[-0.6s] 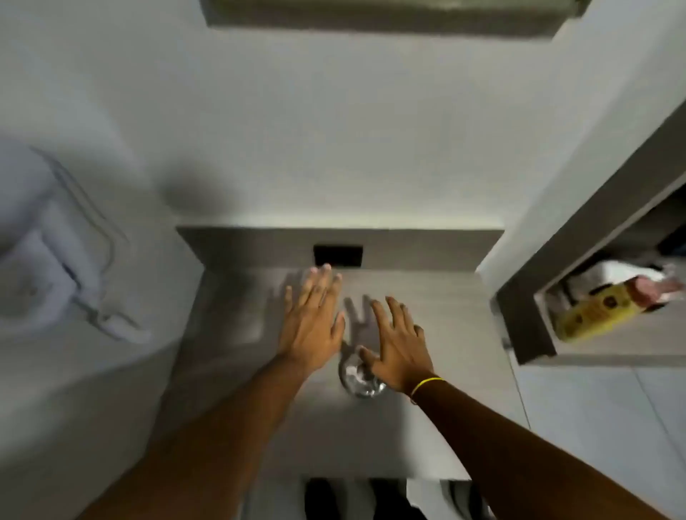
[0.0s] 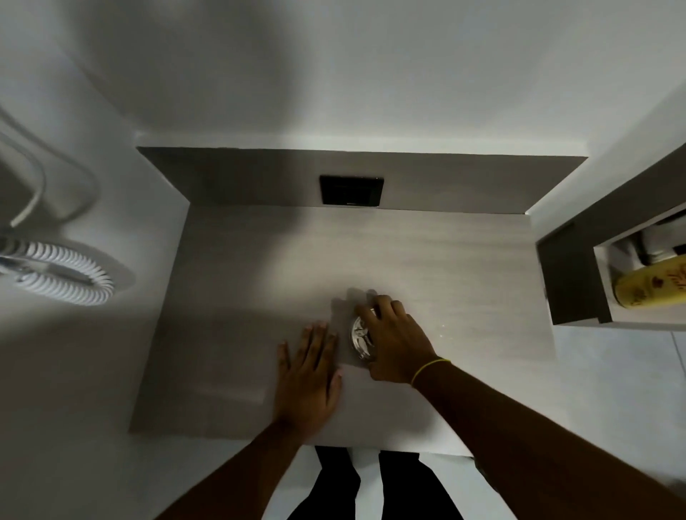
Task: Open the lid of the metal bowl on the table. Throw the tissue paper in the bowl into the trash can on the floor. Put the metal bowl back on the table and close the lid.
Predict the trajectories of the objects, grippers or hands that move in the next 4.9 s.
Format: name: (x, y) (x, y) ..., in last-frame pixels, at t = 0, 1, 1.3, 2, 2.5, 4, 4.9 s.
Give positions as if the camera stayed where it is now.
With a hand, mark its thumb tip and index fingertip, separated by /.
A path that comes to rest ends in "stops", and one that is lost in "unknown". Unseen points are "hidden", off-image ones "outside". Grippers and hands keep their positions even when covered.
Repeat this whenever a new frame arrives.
round metal lid with center hole: (370, 336) (431, 343) (441, 347) stops
small shiny metal bowl: (366, 340) (366, 340) (365, 332) (626, 428) (595, 496) hidden (564, 486)
crumpled white tissue paper: hidden (374, 332) (374, 332) (655, 438) hidden hidden hidden
left hand: (337, 371)/(332, 334) (335, 370)/(330, 334) (336, 366)/(326, 333) (619, 423)/(632, 385) (560, 499)/(582, 478) (491, 479)/(521, 467) (540, 504)/(581, 489)
right hand: (373, 371)/(361, 313) (407, 359)/(420, 313) (388, 334)/(378, 299) (642, 461)/(669, 432) (590, 507)/(633, 489) (535, 474)/(536, 445) (577, 508)/(586, 497)

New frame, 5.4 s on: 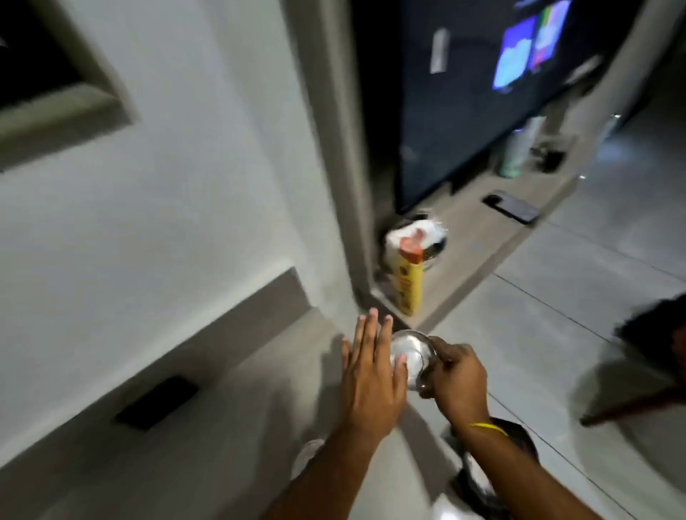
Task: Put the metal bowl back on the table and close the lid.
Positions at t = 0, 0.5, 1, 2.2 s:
round metal lid with center hole: (309, 459) (309, 459) (309, 459) outside
small shiny metal bowl: (411, 358) (241, 491) outside outside
left hand: (399, 351)/(386, 316) outside/(170, 515) outside outside
right hand: (437, 363)/(422, 344) (256, 464)/(250, 465) (257, 502)/(249, 496) outside/(215, 509)

